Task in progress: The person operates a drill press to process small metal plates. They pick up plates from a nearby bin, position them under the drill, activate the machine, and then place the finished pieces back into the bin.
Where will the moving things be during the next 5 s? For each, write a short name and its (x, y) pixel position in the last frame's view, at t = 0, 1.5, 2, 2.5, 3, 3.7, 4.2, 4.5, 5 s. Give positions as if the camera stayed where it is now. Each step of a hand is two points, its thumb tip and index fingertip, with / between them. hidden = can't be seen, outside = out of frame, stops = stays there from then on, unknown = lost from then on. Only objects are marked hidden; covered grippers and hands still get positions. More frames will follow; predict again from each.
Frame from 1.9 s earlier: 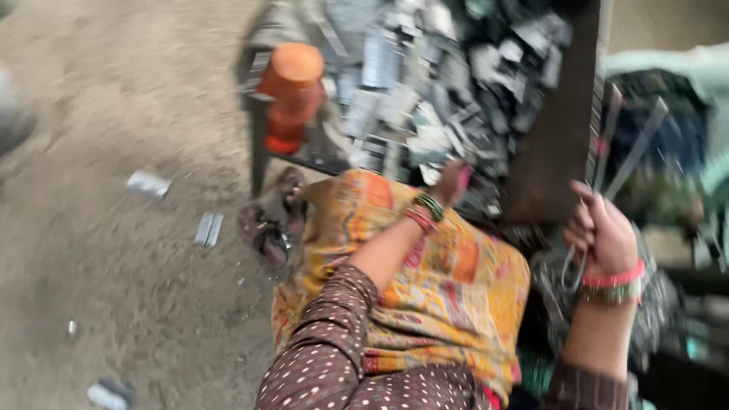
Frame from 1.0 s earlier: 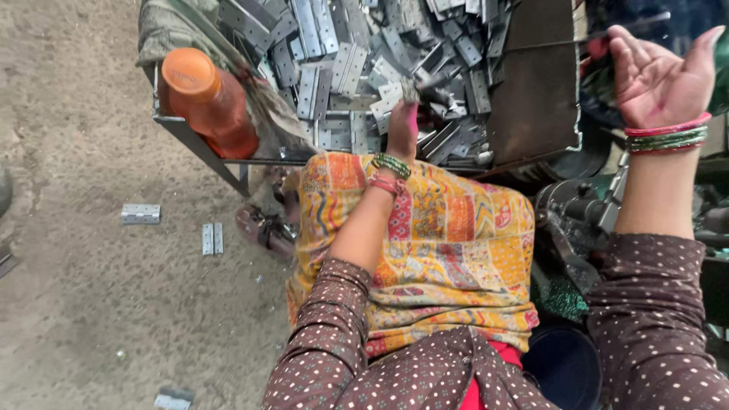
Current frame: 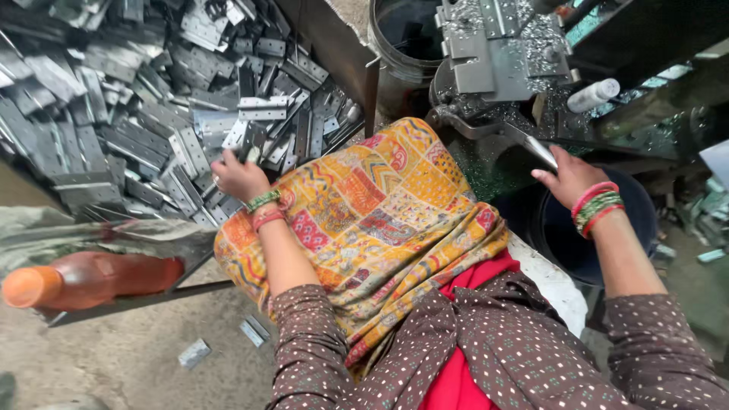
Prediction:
bent metal drill press lever: (530, 145) (531, 158) (507, 180) (507, 168) (513, 165) (509, 167) (516, 159) (532, 160) (527, 159)
steel hinge plate: (499, 15) (499, 15) (499, 15) outside outside hidden hidden hidden hidden
small stack of steel hinges: (243, 141) (510, 71) (507, 62) (502, 49) (501, 44) (495, 22) (499, 31) (515, 93) (483, 68)
left hand: (245, 163)/(232, 153) (517, 113)/(505, 89) (516, 98)/(501, 74) (506, 80)/(495, 64) (502, 88)/(493, 79) (495, 71)/(488, 62) (502, 79)/(496, 67) (516, 127)/(517, 114) (494, 86)/(492, 66)
right hand: (538, 172)/(555, 149) (525, 186)/(544, 180) (506, 192)/(517, 190) (510, 192)/(527, 192) (512, 192)/(530, 188) (510, 192)/(527, 189) (520, 174)/(533, 169) (545, 156)/(558, 148) (542, 158)/(552, 152)

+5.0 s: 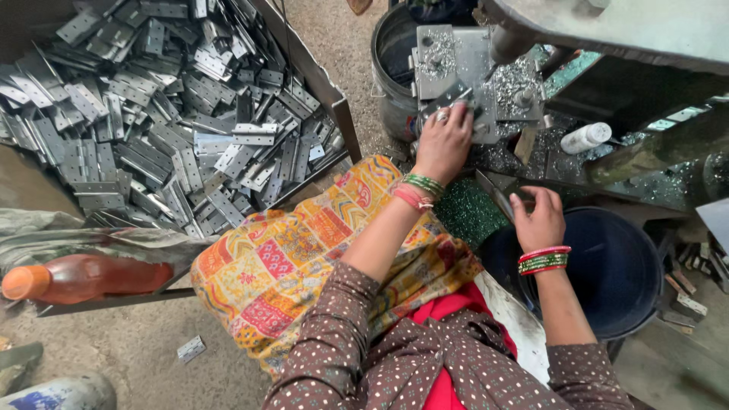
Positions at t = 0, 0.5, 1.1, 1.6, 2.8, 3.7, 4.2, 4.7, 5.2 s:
bent metal drill press lever: (497, 195) (494, 192) (500, 192) (480, 198) (490, 201) (487, 210) (489, 202) (493, 199) (482, 209)
small stack of steel hinges: (453, 104) (473, 109) (482, 93) (468, 96) (473, 93) (476, 86) (473, 75) (473, 63) (460, 60)
left hand: (464, 122)/(463, 102) (475, 140)/(471, 123) (486, 123)/(478, 106) (476, 119)/(469, 104) (473, 118)/(468, 102) (474, 118)/(471, 111) (470, 105)/(467, 102) (471, 108)/(469, 107) (460, 117)/(456, 118)
right hand: (514, 194)/(526, 188) (509, 197)/(520, 192) (512, 199)/(524, 199) (480, 209)/(497, 207) (489, 217)/(508, 216) (485, 222)/(499, 224) (488, 221)/(507, 225) (489, 222)/(509, 223) (477, 227)/(491, 226)

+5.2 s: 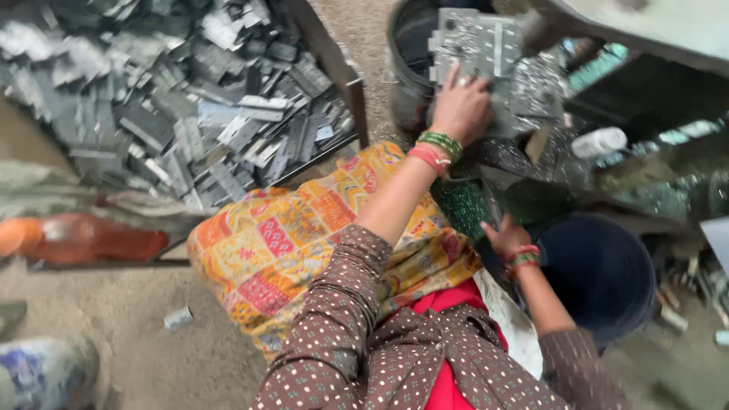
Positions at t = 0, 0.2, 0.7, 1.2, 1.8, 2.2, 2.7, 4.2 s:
bent metal drill press lever: (492, 206) (502, 206) (497, 191) (520, 192) (512, 187) (511, 185) (508, 187) (496, 205)
steel hinge plate: hidden (501, 52) (501, 52) (501, 52) (501, 52) (501, 52) (501, 52) (507, 23)
small stack of steel hinges: hidden hidden hidden (324, 130) (339, 132) (469, 87) (487, 99) (507, 74)
left hand: (486, 110)/(481, 111) (423, 158)/(425, 137) (280, 151)/(272, 136) (317, 142)/(312, 136) (328, 139)/(311, 131) (450, 96)/(450, 64) (472, 127)/(472, 96) (499, 110)/(496, 95)
right hand: (486, 224)/(499, 224) (495, 224)/(514, 215) (495, 212)/(518, 208) (523, 215)/(540, 214) (516, 210)/(531, 210) (513, 209)/(531, 209) (507, 210)/(527, 209) (491, 221)/(503, 224)

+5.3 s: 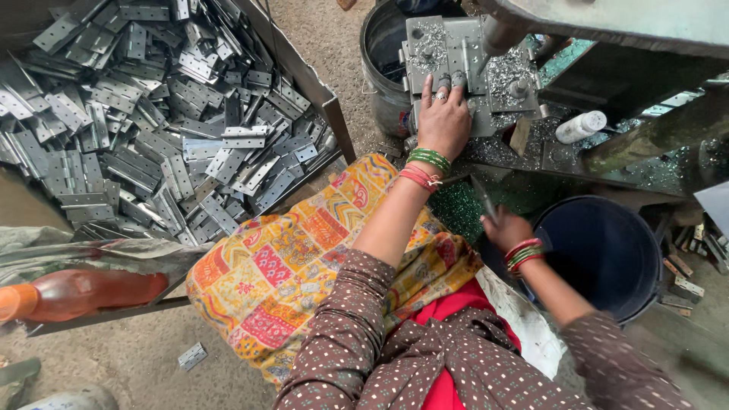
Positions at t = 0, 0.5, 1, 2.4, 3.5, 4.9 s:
small stack of steel hinges: (466, 65) (462, 54) (463, 55) (459, 101) (465, 99) (460, 58)
left hand: (464, 108)/(460, 98) (461, 102)/(459, 100) (465, 93)/(459, 90) (455, 135)/(454, 118) (466, 123)/(468, 113) (457, 108)/(454, 102)

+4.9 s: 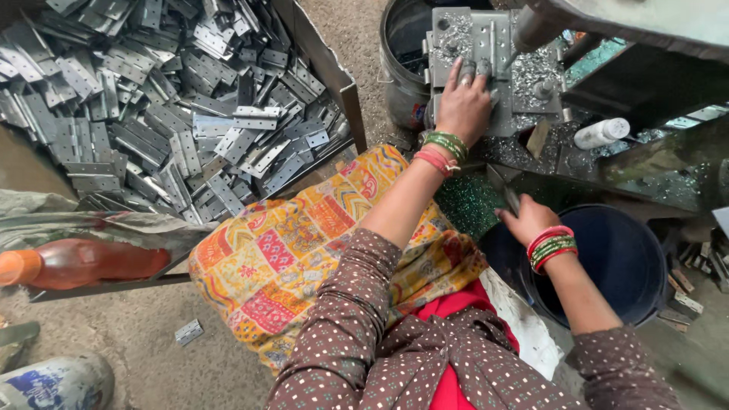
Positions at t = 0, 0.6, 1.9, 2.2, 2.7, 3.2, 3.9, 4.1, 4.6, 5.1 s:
bent metal drill press lever: (503, 190) (502, 202) (508, 186) (509, 187) (508, 189) (495, 201) (493, 205) (494, 199) stops
steel hinge plate: hidden (495, 44) (495, 44) (495, 44) (495, 44) (493, 30) (492, 22) (491, 14) hidden hidden
small stack of steel hinges: hidden hidden (347, 112) (466, 88) (496, 103) (493, 83) (494, 75) (493, 70) (489, 56) (489, 59)
left hand: (484, 102)/(480, 96) (456, 129)/(457, 111) (345, 132)/(341, 119) (468, 131)/(475, 104) (498, 141)/(489, 118) (492, 125)/(484, 105) (490, 116)/(486, 102) (489, 119)/(485, 107) (484, 99)/(481, 94) (488, 107)/(481, 99)
right hand: (500, 217)/(522, 214) (496, 217)/(517, 219) (506, 208)/(527, 207) (505, 207)/(526, 204) (500, 208)/(523, 207) (492, 214)/(508, 214) stops

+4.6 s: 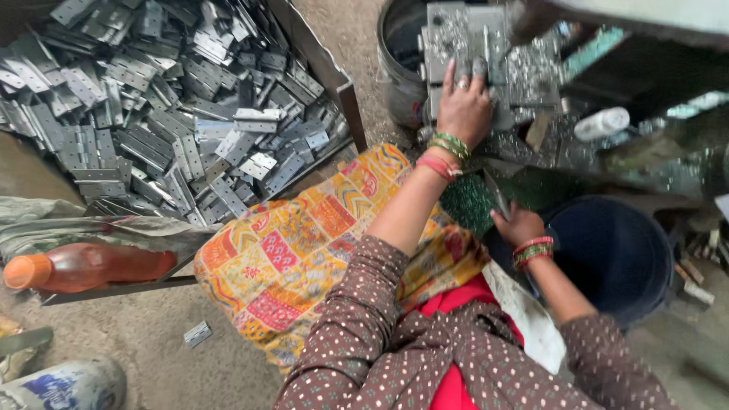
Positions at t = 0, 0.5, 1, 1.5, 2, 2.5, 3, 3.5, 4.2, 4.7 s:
small stack of steel hinges: (486, 57) (487, 60) (486, 47) (492, 49) (500, 121) (472, 93) (487, 95) (489, 90) (492, 73) (494, 54)
left hand: (483, 99)/(479, 95) (487, 108)/(479, 100) (488, 95)/(480, 93) (490, 93)/(483, 92) (501, 142)/(504, 131) (460, 107)/(454, 76) (488, 124)/(482, 106) (487, 124)/(483, 107) (488, 113)/(485, 93) (488, 111)/(482, 104)
right hand: (489, 216)/(507, 216) (491, 214)/(506, 218) (496, 213)/(517, 215) (498, 211)/(512, 212) (498, 205)/(519, 206) (499, 210)/(519, 209) (499, 211)/(519, 212) (489, 218)/(503, 218) (496, 209)/(511, 206) (491, 216)/(504, 215)

